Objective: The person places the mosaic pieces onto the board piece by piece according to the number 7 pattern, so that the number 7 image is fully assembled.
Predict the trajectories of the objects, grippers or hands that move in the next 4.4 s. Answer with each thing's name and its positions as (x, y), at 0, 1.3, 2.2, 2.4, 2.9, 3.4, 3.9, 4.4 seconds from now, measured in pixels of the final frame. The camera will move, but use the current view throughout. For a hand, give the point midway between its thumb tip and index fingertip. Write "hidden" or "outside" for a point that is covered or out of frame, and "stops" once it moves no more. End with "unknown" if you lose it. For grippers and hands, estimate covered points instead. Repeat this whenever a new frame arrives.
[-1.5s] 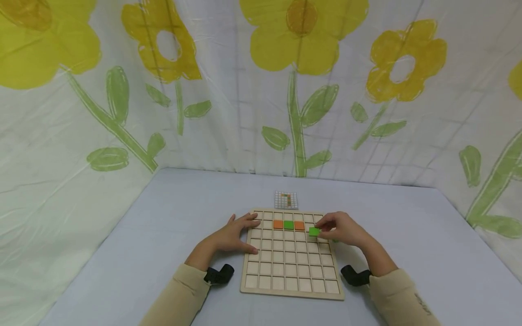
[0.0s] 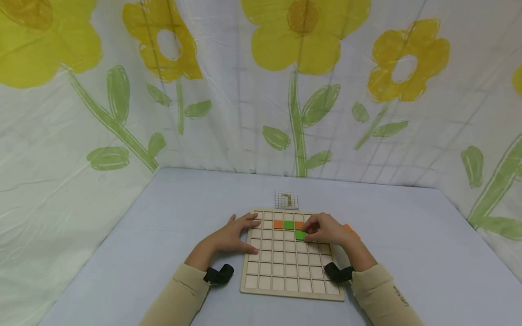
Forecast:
right hand: (299, 237) (300, 235) (341, 228) (347, 231) (353, 240) stops

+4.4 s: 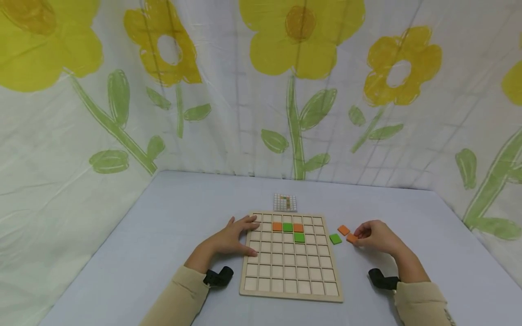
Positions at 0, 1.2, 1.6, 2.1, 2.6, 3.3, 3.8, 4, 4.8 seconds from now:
orange square mosaic tile: (352, 239) (323, 234) (309, 239) (300, 246) stops
right hand: (352, 242) (322, 236) (307, 240) (300, 247) (299, 248) (303, 245) (324, 236) (329, 237) (333, 241)

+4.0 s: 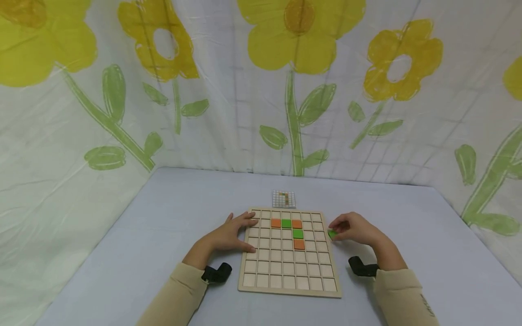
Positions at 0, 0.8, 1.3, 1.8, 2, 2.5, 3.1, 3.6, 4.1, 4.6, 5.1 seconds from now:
green square mosaic tile: (333, 234) (333, 235) (331, 234) (308, 247) (304, 252) (300, 254) stops
right hand: (327, 234) (331, 238) (329, 236) (307, 249) (302, 253) (298, 256) (296, 257) (308, 242) (337, 225) (340, 230) (337, 231)

